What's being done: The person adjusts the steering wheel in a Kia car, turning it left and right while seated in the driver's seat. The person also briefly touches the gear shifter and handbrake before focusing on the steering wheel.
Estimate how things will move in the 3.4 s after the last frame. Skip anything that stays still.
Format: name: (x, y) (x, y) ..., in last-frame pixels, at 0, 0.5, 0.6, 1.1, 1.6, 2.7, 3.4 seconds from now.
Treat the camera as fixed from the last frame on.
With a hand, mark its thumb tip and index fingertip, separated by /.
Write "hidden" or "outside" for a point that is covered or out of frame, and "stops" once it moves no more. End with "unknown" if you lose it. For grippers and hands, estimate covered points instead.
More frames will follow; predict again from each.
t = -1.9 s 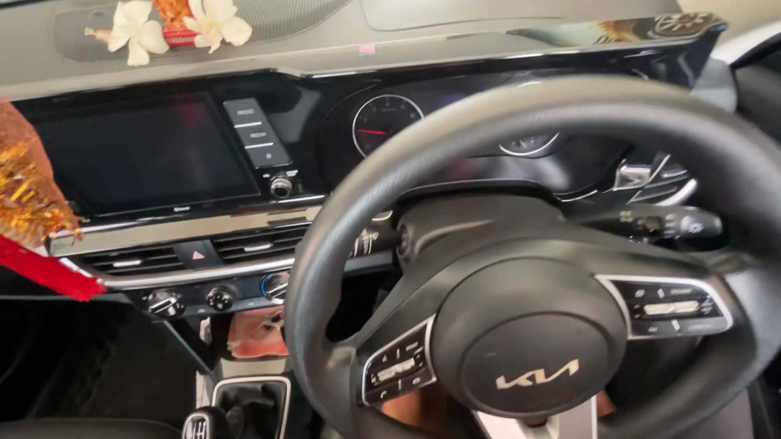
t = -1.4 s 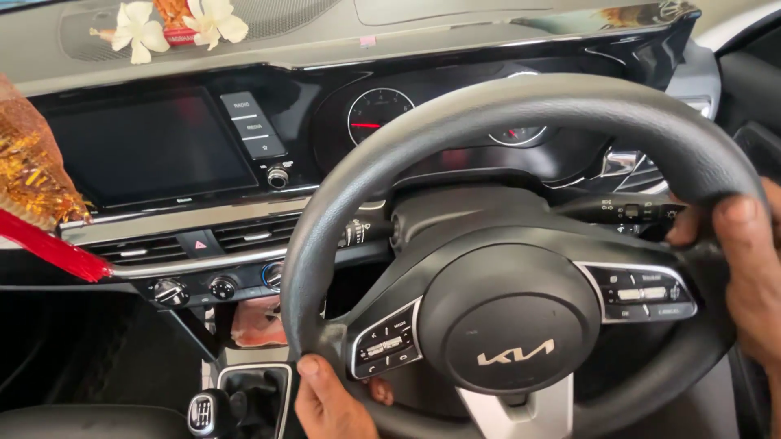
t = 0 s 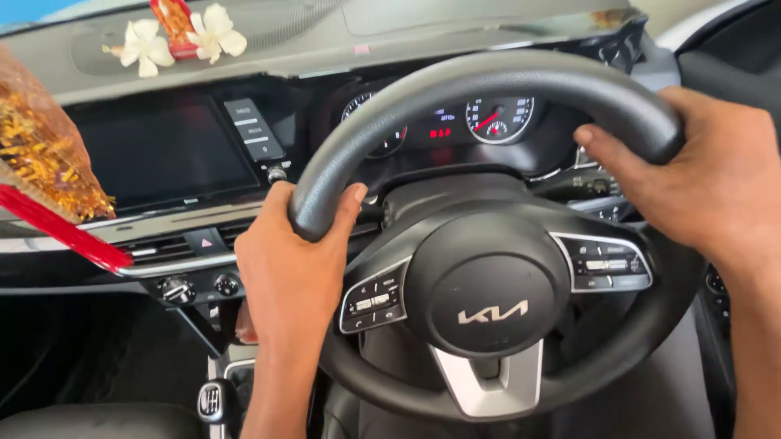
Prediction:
black Kia steering wheel: (488, 278) (488, 314) (488, 285) (488, 312) (486, 276) (482, 303) (484, 304)
left hand: (362, 186)/(318, 216) (361, 234)/(326, 258) (362, 208)/(315, 220) (369, 232)/(329, 253) (361, 193)/(317, 205) (363, 239)/(321, 245) (366, 236)/(324, 252)
right hand: (587, 135)/(629, 119) (590, 184)/(630, 179) (588, 157)/(630, 151) (587, 188)/(628, 181) (593, 141)/(637, 138) (607, 180)/(637, 193) (605, 180)/(638, 194)

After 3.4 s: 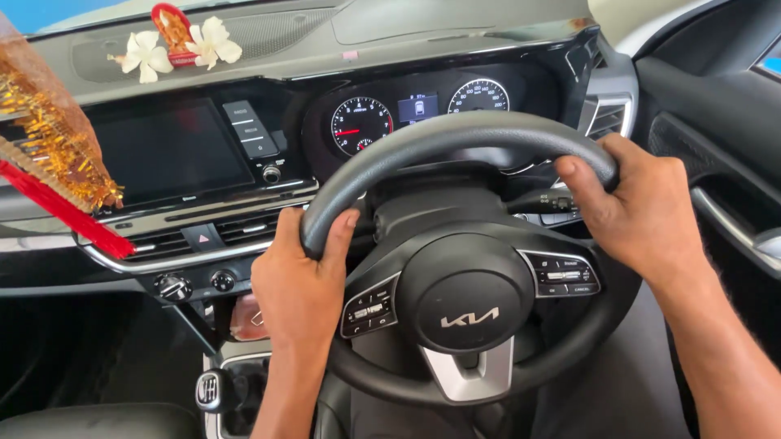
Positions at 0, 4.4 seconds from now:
left hand: (352, 214)/(316, 231) (297, 341)/(286, 314)
right hand: (556, 162)/(587, 174) (697, 266)/(718, 222)

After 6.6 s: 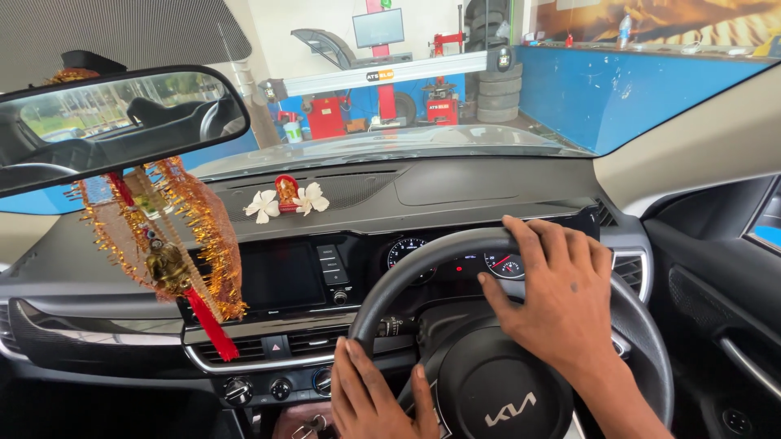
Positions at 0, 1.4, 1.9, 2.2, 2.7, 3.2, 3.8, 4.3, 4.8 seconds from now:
right hand: (487, 278)/(511, 218) (394, 304)/(421, 240) (378, 331)/(392, 266) (377, 335)/(390, 270) (381, 314)/(388, 268) (441, 278)/(452, 229) (472, 259)/(493, 218) stops

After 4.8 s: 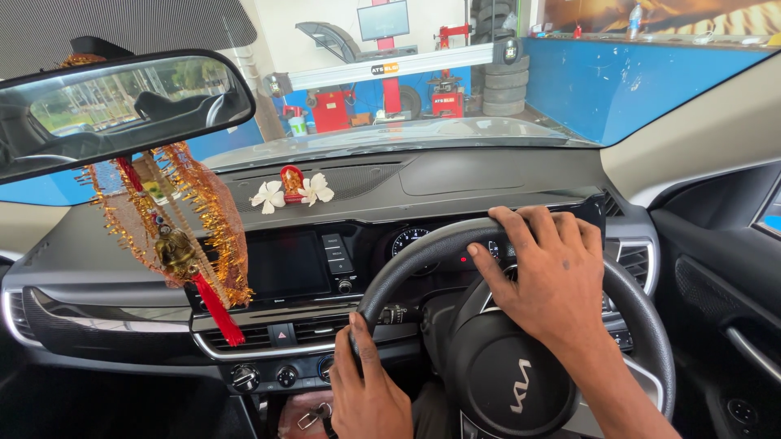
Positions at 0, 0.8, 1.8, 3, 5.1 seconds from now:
left hand: (370, 362)/(350, 314) (372, 370)/(346, 331) (373, 377)/(344, 340) stops

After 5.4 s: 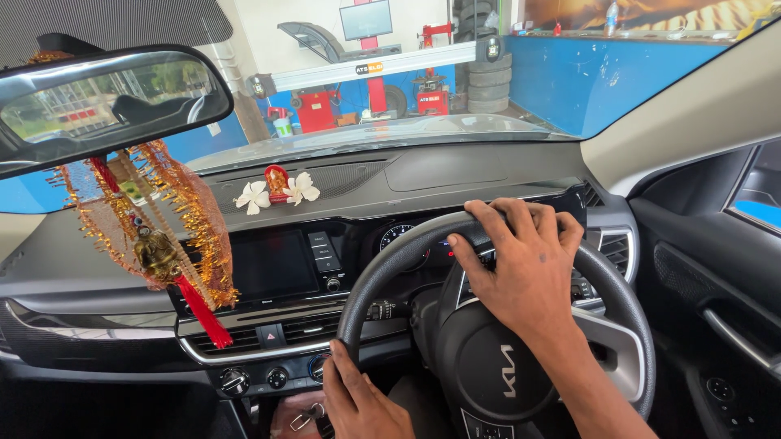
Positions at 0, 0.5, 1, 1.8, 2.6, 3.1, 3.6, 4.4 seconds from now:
left hand: (364, 378)/(330, 346) (363, 378)/(330, 346) (364, 378)/(330, 345) (371, 376)/(330, 347) (404, 362)/(341, 344) (399, 363)/(342, 344) unknown

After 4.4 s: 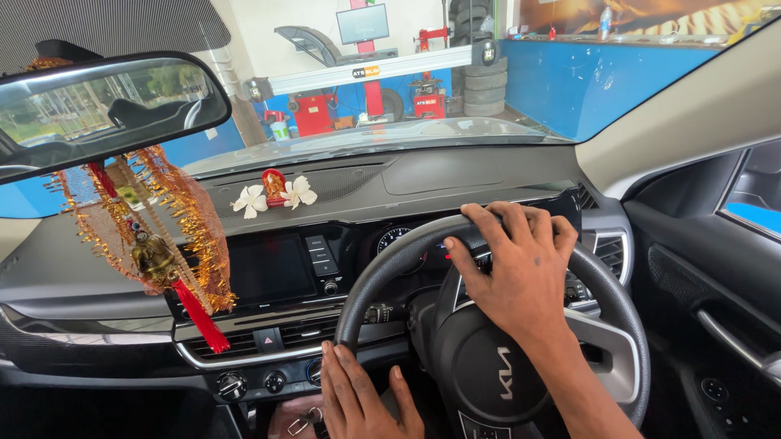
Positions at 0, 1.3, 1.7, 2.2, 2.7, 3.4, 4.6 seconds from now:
right hand: (449, 245)/(470, 207) (449, 244)/(467, 209) (450, 245)/(469, 209) (452, 245)/(470, 209) (452, 245)/(470, 209) (465, 247)/(488, 209) (482, 241)/(509, 206)

